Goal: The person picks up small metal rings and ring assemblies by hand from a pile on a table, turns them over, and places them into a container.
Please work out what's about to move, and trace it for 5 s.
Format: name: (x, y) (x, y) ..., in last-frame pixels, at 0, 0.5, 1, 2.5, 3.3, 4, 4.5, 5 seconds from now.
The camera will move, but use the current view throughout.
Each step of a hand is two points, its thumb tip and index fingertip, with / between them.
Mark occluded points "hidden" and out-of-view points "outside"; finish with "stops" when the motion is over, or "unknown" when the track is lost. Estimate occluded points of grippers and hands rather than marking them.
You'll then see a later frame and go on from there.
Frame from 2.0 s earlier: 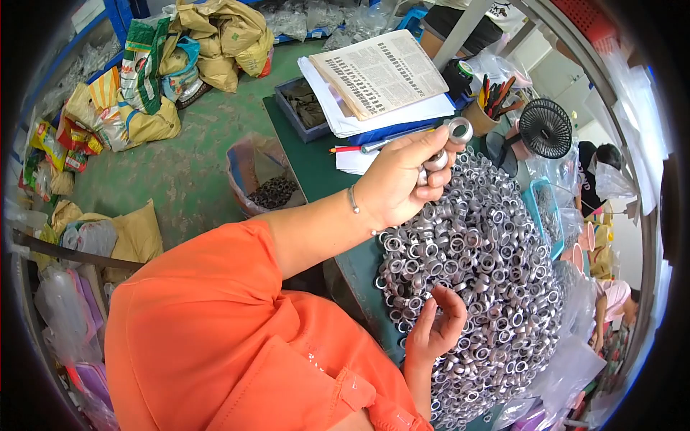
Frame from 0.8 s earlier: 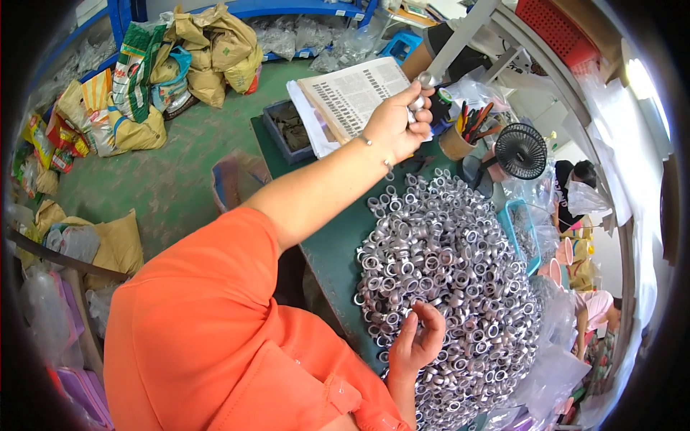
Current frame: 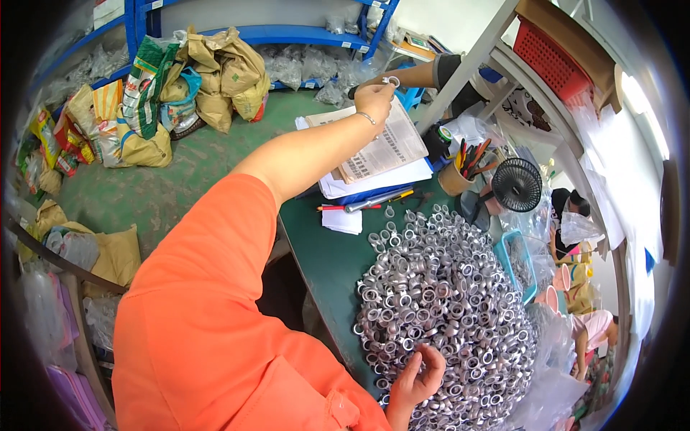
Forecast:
silver metal ring: (392, 82) (370, 81) (355, 75) (348, 63) (343, 55) (337, 42) stops
left hand: (394, 84)/(393, 91) (372, 76)/(371, 84) (358, 73)/(356, 81) (353, 63)/(348, 70) (344, 59)/(341, 64) (340, 41)/(339, 49) stops
right hand: (418, 355)/(424, 349) (408, 356)/(411, 352) (408, 357)/(410, 354) (412, 363)/(417, 357) (411, 361)/(413, 358) (403, 358)/(411, 353) stops

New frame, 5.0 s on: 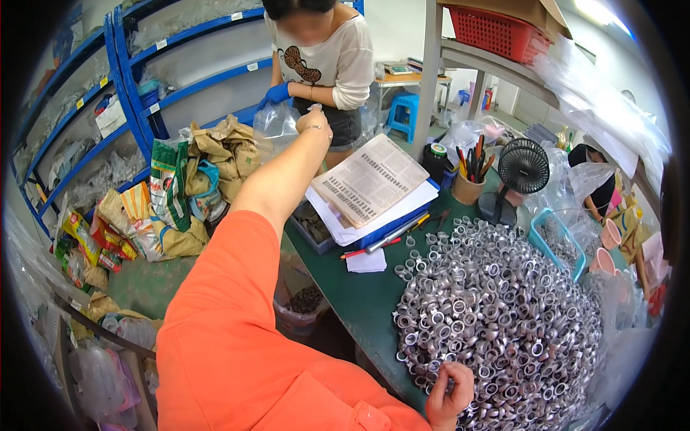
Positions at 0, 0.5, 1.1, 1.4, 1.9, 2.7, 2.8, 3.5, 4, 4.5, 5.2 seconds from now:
left hand: (318, 105)/(319, 113) (319, 103)/(324, 112) (321, 103)/(322, 110) (327, 98)/(327, 105) (293, 156)/(319, 152) (285, 279)/(293, 277) (291, 285)/(299, 285) (382, 308)/(380, 300) (386, 312)/(387, 305) (385, 313)/(386, 306) (379, 313)/(380, 307)
right hand: (446, 372)/(450, 367) (447, 372)/(452, 365) (446, 375)/(452, 368) (448, 373)/(449, 368) (447, 372)/(445, 368) (444, 368)/(445, 362) (446, 367)/(447, 362) (535, 339)/(543, 334) (595, 386)/(605, 376) (597, 377)/(611, 364) unknown

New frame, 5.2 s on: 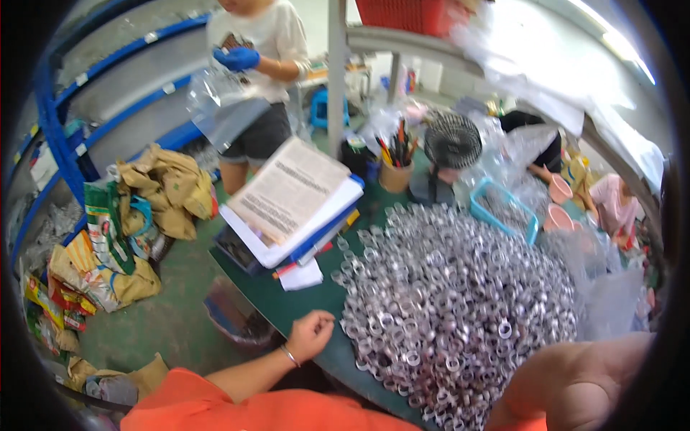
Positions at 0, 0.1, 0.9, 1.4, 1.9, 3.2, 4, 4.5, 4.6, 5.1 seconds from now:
silver metal ring: hidden hidden (418, 293) hidden hidden (538, 255) hidden hidden hidden hidden
left hand: (325, 326)/(325, 320) (325, 325)/(324, 320) (327, 324)/(327, 319) (325, 325)/(326, 321) (321, 322)/(322, 319) (322, 322)/(322, 320) (308, 321)/(308, 320) (303, 323)/(303, 322) unknown
right hand: (597, 381)/(617, 367) (595, 384)/(618, 369) (422, 293)/(425, 291) (431, 295)/(427, 287) (437, 290)/(438, 284) (537, 257)/(534, 243) (554, 259)/(549, 258) (557, 246)/(562, 243) stops

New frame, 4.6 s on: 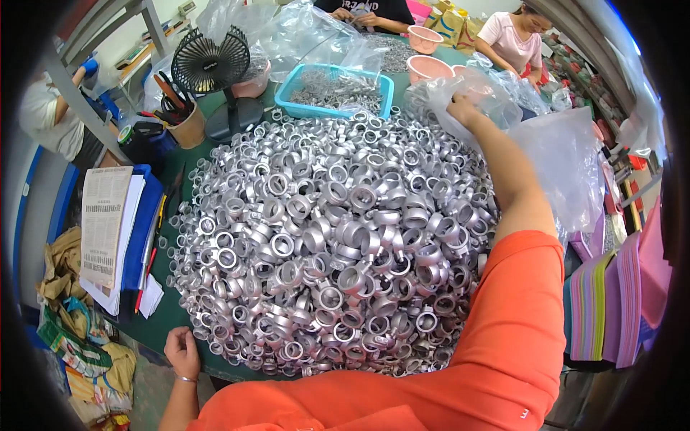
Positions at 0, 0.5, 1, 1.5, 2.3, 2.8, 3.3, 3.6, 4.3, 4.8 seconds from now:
handful of metal rings: hidden hidden hidden (482, 83) (244, 253) (139, 343) (157, 344) (157, 348) (159, 357) (174, 371)
right hand: (441, 103)/(453, 96) (447, 107)/(457, 95) (470, 94)/(474, 98) (485, 60)/(482, 66) (142, 344)/(133, 337) (155, 358)/(144, 353) (165, 362)/(158, 356) (163, 353)/(157, 347) (172, 356)/(161, 338) (171, 353)/(161, 325)

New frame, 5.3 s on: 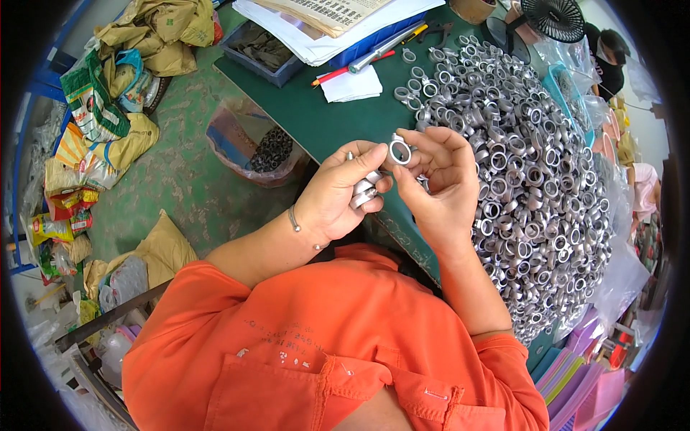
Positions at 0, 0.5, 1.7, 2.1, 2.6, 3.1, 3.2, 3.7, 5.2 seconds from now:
handful of metal rings: (364, 189) (361, 189) (334, 160) (297, 164) (298, 141) (315, 156) (321, 167) (326, 168) (276, 128)
silver ring with tab: (400, 151) (398, 149) (364, 46) (346, 8) hidden hidden hidden hidden hidden
silver ring with tab: hidden hidden hidden hidden hidden (347, 138) (348, 136) (351, 134) (349, 4)
left hand: (378, 143)/(383, 155) (375, 144)/(381, 154) (329, 124)/(360, 118) (288, 136)/(312, 123) (272, 110)/(306, 84) (302, 118)/(322, 117) (318, 123)/(333, 127) (326, 127)/(342, 119) (249, 104)/(281, 76)
right hand: (396, 169)/(427, 132) (395, 168)/(430, 127) (366, 61)/(395, 31) (352, 4)/(356, 3) (338, 154)/(347, 139) (343, 156)/(362, 124) (345, 153)/(373, 117) (350, 153)/(384, 116) (351, 10)/(353, 3)

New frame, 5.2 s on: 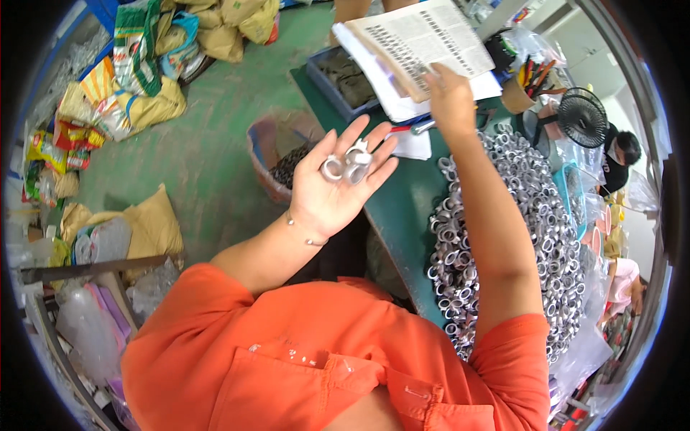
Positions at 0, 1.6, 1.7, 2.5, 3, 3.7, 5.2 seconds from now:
handful of metal rings: (348, 163) (367, 187) (367, 189) (377, 204) (364, 195) (360, 186) (381, 188)
silver ring with tab: hidden hidden hidden (387, 177) (418, 154) hidden (439, 139)
red pencil: (405, 128) (405, 128) (405, 128) (405, 128) (405, 128) (411, 134) (449, 82)
left hand: (332, 132)/(367, 118) (340, 149)/(392, 139) (340, 149)/(393, 140) (363, 155)/(396, 168) (359, 171)/(379, 168) (351, 162)/(376, 154) (349, 144)/(401, 143)
right hand: (430, 77)/(433, 71) (374, 214)/(379, 207) (374, 216)/(380, 208) (384, 195)/(392, 185) (416, 163)/(415, 147) (415, 153)/(405, 142) (440, 152)/(447, 144)

